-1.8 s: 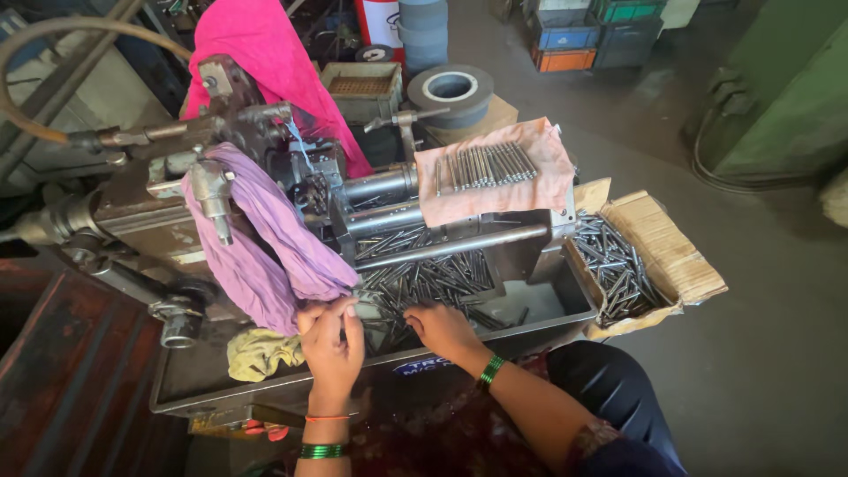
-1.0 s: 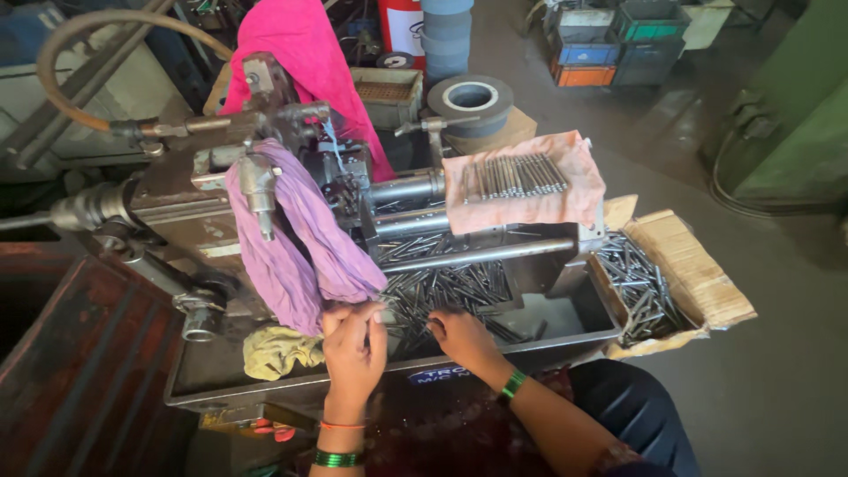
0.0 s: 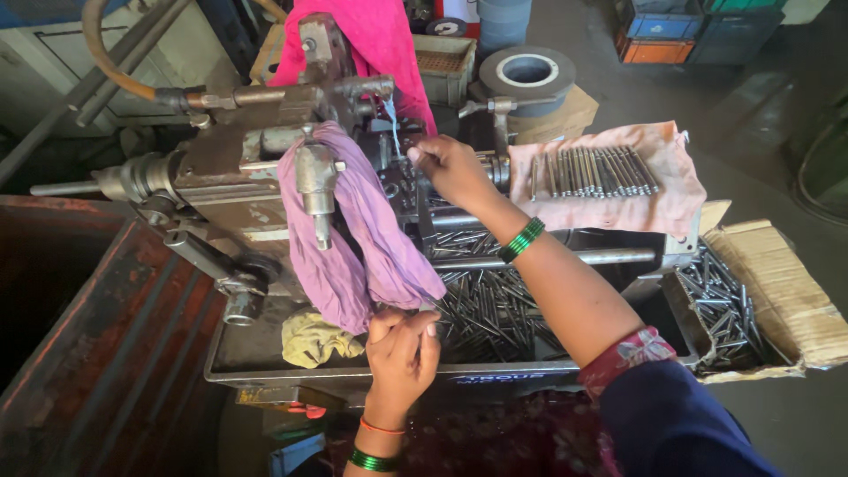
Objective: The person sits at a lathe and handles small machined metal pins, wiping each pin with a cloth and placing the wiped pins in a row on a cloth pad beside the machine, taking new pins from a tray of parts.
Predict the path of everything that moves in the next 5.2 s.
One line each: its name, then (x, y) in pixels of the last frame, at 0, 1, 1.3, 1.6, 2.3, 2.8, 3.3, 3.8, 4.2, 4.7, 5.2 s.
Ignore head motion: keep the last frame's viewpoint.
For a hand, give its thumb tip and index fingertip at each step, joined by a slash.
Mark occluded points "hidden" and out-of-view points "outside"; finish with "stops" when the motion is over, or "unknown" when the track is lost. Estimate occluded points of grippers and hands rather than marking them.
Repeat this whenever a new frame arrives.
small steel pin: (415, 162) (431, 184) (432, 185) (429, 186) (409, 166) (430, 165) (436, 156) (425, 161) hidden hidden hidden
left hand: (428, 324)/(434, 314) (429, 336)/(434, 329) (429, 337)/(434, 329) (427, 337)/(432, 329) (427, 344)/(432, 336) (426, 349)/(431, 343) (451, 340)/(457, 331) (447, 335)/(452, 327) (463, 328)/(469, 320) (458, 331)/(463, 323) (474, 327)/(481, 319)
right hand: (411, 155)/(415, 150) (401, 158)/(411, 167) (402, 160)/(410, 166) (400, 161)/(410, 168) (399, 163)/(407, 170) (444, 157)/(447, 163) (462, 150)/(451, 148) (437, 160)/(428, 151) (456, 148)/(429, 146) (630, 133)/(635, 139) (666, 136)/(680, 135)

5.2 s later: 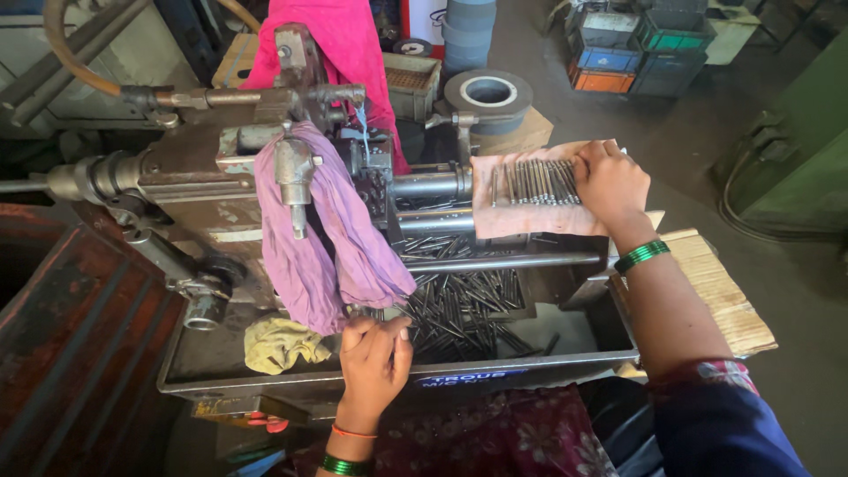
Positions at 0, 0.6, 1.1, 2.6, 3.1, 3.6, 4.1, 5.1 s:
left hand: (401, 330)/(407, 321) (402, 335)/(406, 324) (405, 336)/(409, 328) outside outside/(326, 473) (470, 468)/(472, 451) outside outside
right hand: (575, 159)/(587, 160) (522, 272)/(522, 270) (435, 341)/(441, 334) (454, 351)/(460, 348) (461, 346)/(467, 343) (466, 332)/(472, 331) stops

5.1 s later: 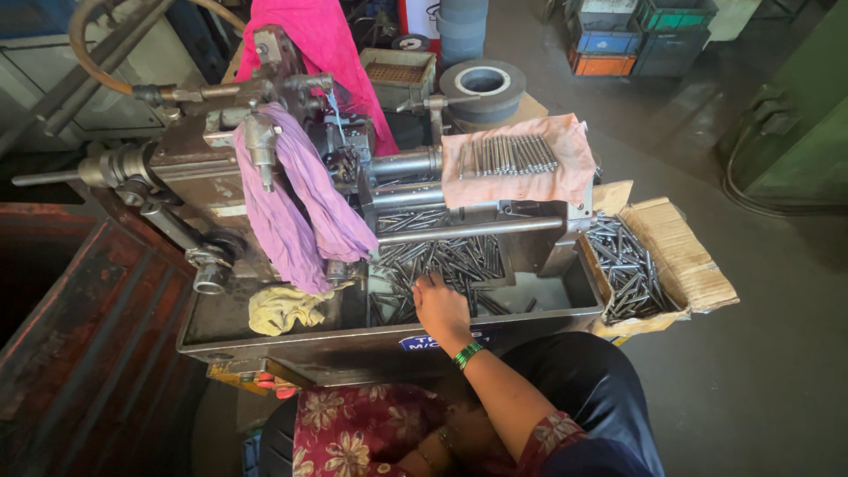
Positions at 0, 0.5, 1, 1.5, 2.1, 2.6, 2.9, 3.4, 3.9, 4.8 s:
left hand: (489, 441)/(492, 435) (489, 444)/(493, 439) (497, 444)/(502, 438) (491, 444)/(498, 436) (483, 436)/(492, 429) (491, 368)/(500, 348) (519, 338)/(515, 323) (518, 384)/(532, 366) (523, 387)/(528, 379) (403, 233)/(401, 231)
right hand: (414, 289)/(421, 289) (415, 287)/(423, 287) (419, 283)/(425, 283) (418, 281)/(425, 282) (419, 280)/(426, 279) (423, 277)/(430, 276) (422, 280)/(430, 283) (429, 281)/(437, 281) (423, 293)/(429, 293) (409, 173)/(412, 168)

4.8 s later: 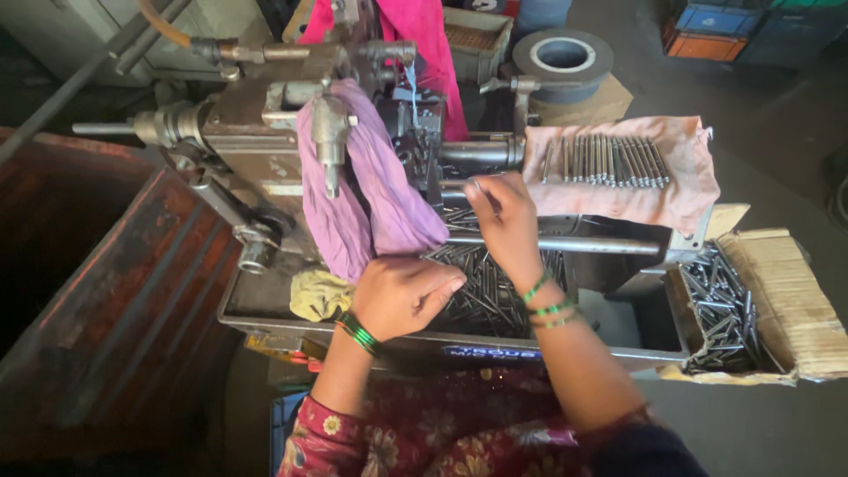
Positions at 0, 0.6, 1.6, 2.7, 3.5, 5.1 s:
small steel pin: (474, 189) (424, 119) (416, 123) (431, 125) hidden hidden
left hand: (455, 283)/(453, 279) (435, 264)/(432, 262) (431, 274)/(428, 274) stops
right hand: (472, 193)/(476, 187) (419, 116)/(423, 116) (411, 120)/(421, 126) (457, 118)/(450, 116) (436, 115)/(412, 116) (527, 292)/(529, 267)

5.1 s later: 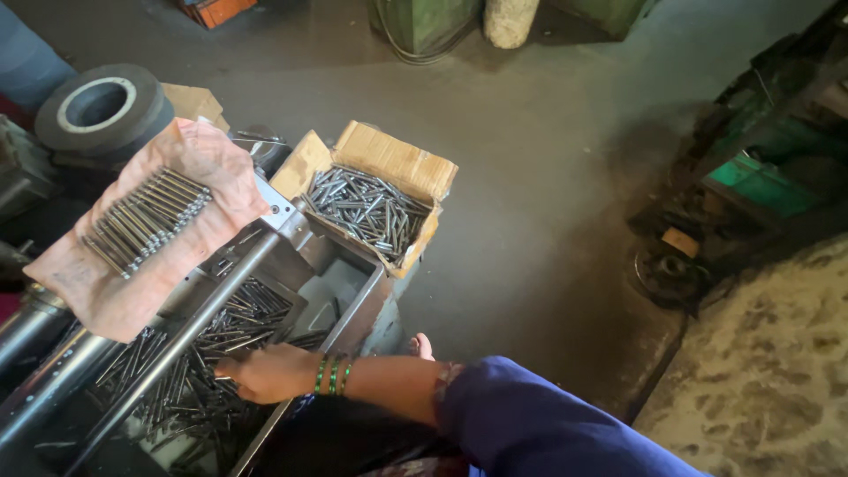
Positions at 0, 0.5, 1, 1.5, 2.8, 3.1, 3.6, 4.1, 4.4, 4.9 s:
small steel pin: (225, 378) (228, 356) (226, 359) (223, 362) (220, 367) stops
right hand: (240, 388)/(219, 367) (244, 370)/(219, 348) (242, 366)/(205, 350) (238, 371)/(203, 357) (234, 370)/(204, 363) stops

